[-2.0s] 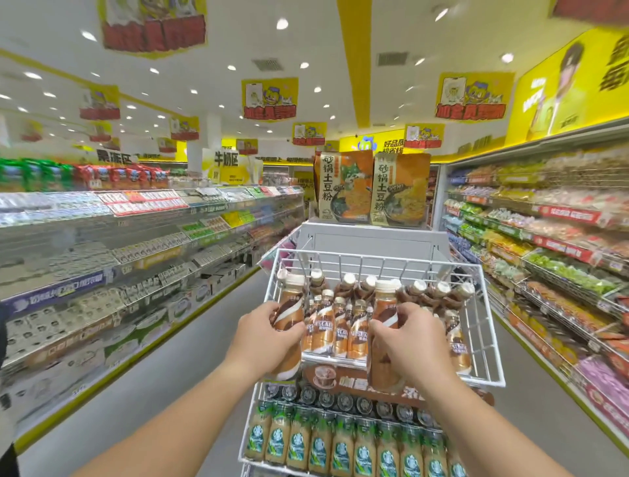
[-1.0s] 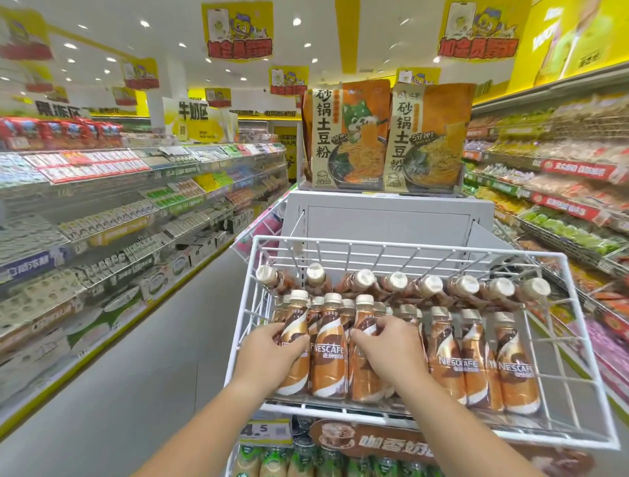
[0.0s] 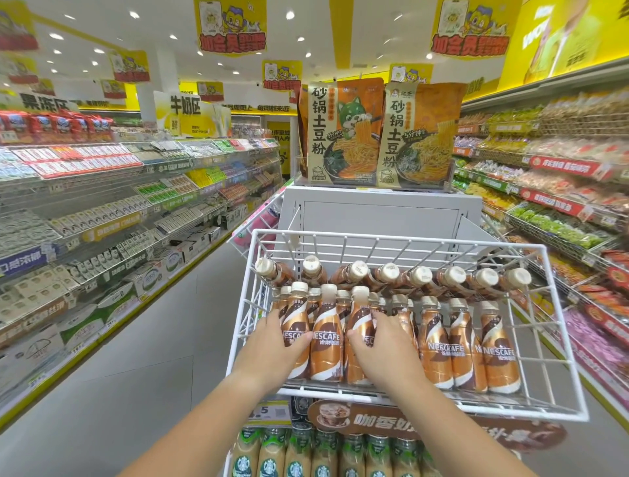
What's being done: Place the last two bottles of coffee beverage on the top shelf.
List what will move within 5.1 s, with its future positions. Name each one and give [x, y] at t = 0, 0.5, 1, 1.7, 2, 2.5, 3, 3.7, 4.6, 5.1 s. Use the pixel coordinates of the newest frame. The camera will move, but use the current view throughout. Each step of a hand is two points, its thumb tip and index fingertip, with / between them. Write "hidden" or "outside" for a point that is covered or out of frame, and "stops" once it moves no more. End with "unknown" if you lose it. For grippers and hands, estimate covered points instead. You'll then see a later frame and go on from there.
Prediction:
brown Nescafe coffee bottle: [361, 334] [357, 322] stops
brown Nescafe coffee bottle: hidden hidden hidden outside outside outside outside outside outside [417, 366]
brown Nescafe coffee bottle: hidden hidden hidden outside outside outside outside outside outside [512, 368]
left hand: [313, 332]/[289, 315] [322, 379]/[297, 318] outside/[308, 413] outside outside outside outside outside outside [436, 385]/[378, 325]
right hand: [350, 327]/[375, 306] [346, 378]/[373, 327] outside/[419, 423] outside outside outside outside outside outside [494, 390]/[519, 335]

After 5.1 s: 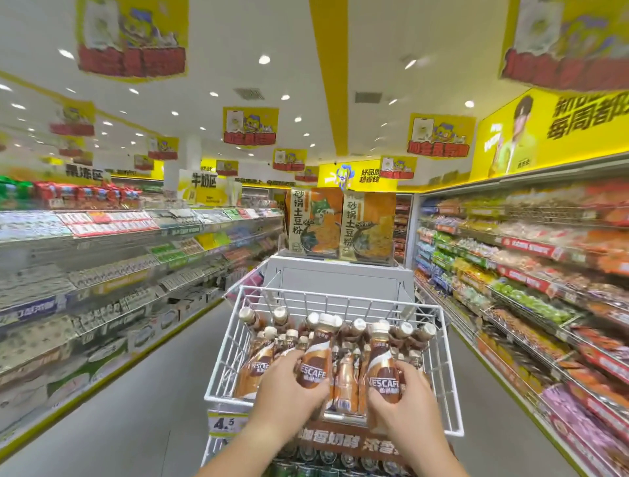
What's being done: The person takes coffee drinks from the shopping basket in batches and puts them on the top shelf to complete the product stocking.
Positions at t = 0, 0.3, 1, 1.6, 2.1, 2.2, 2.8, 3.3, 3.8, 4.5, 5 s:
brown Nescafe coffee bottle: [316, 362] [335, 345] [340, 367] [338, 370] stops
brown Nescafe coffee bottle: [381, 375] [383, 359] [361, 376] [360, 377] [359, 366] stops
left hand: [329, 377]/[306, 345] [346, 356]/[326, 334] [351, 374]/[328, 367] [349, 378]/[325, 362] [331, 392]/[316, 356] [332, 395]/[317, 355] outside/[331, 443] outside outside outside outside
right hand: [368, 387]/[392, 357] [373, 364]/[396, 341] [353, 377]/[370, 365] [355, 384]/[374, 364] [361, 397]/[376, 363] [363, 400]/[377, 363] outside/[410, 446] outside outside outside outside

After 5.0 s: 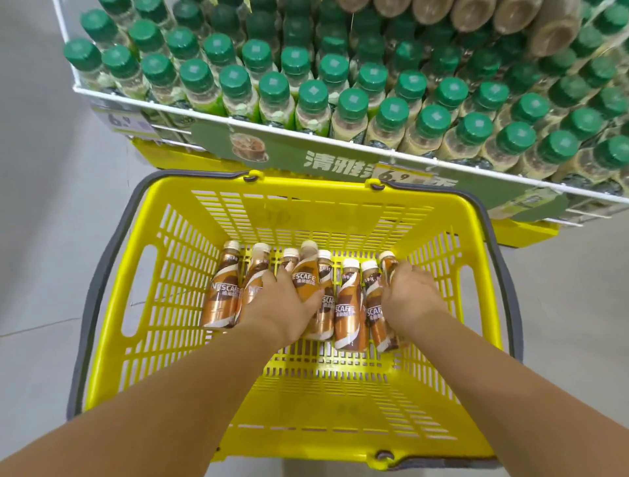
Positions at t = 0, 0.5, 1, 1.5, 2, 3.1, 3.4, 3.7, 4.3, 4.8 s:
brown Nescafe coffee bottle: [392, 278] [384, 287] [461, 196] hidden hidden hidden hidden hidden hidden hidden
left hand: [319, 291]/[286, 278] [319, 302]/[293, 295] [329, 239]/[281, 204] unknown
right hand: [390, 290]/[401, 275] [371, 309]/[389, 287] [416, 256]/[455, 203] unknown

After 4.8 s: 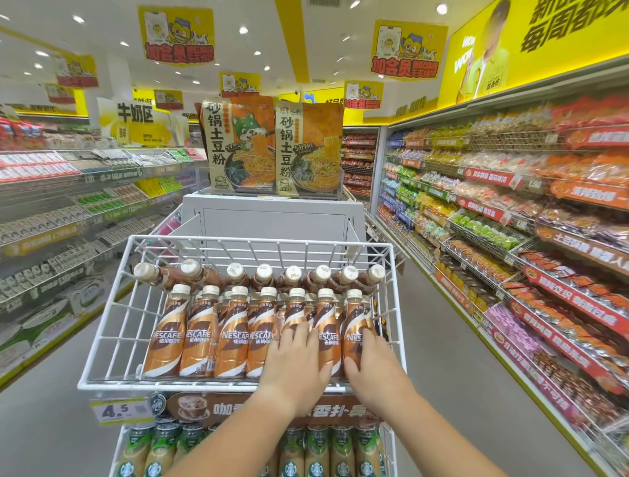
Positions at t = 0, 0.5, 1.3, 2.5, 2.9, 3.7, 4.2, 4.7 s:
left hand: [331, 358]/[314, 324] [313, 406]/[295, 346] outside outside outside outside outside outside
right hand: [348, 352]/[362, 330] [333, 399]/[358, 342] outside outside outside outside outside outside

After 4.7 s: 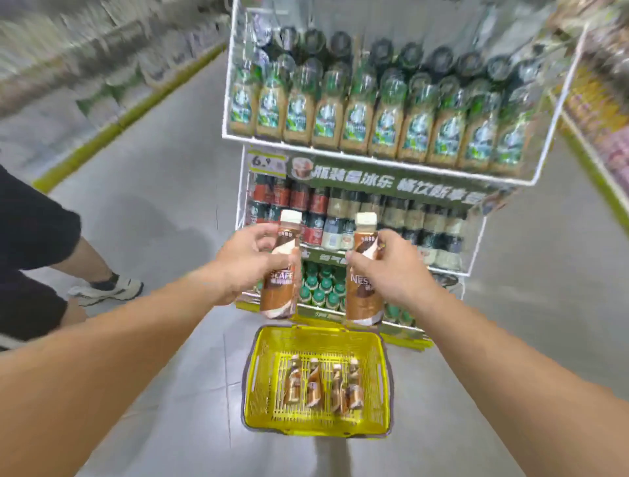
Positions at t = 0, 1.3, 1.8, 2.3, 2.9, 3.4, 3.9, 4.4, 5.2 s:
brown Nescafe coffee bottle: [282, 267] outside outside outside outside outside outside stops
brown Nescafe coffee bottle: [365, 271] outside outside outside outside outside outside stops
left hand: [290, 265]/[292, 239] outside outside outside outside outside outside outside [293, 242]/[276, 193]
right hand: [347, 253]/[361, 254] outside outside outside outside outside outside outside [350, 276]/[369, 224]

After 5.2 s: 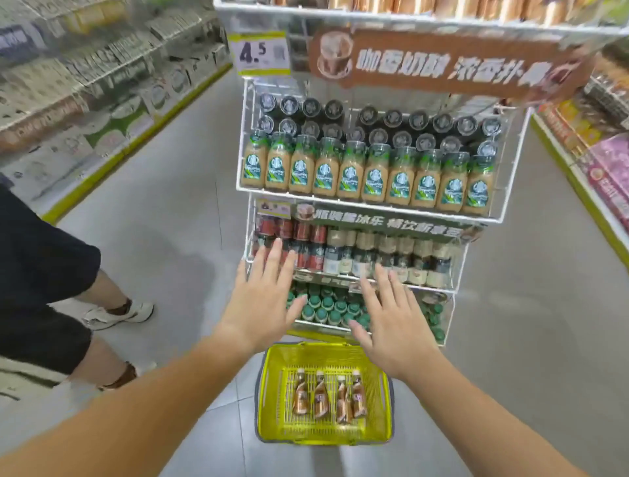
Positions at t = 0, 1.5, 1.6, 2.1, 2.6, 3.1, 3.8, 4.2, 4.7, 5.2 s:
brown Nescafe coffee bottle: [301, 393] [301, 392] [302, 389] [304, 352] [297, 216] outside outside outside outside outside
brown Nescafe coffee bottle: [320, 395] [319, 393] [322, 390] [334, 362] [394, 207] outside outside outside outside outside
left hand: [304, 294]/[288, 252] [304, 409]/[301, 403] [305, 406]/[302, 399] [310, 373]/[306, 361] [303, 267]/[303, 234] outside outside outside outside outside
right hand: [349, 318]/[363, 274] [316, 396]/[321, 392] [319, 393]/[324, 390] [329, 367]/[335, 358] [378, 228]/[385, 212] outside outside outside outside outside

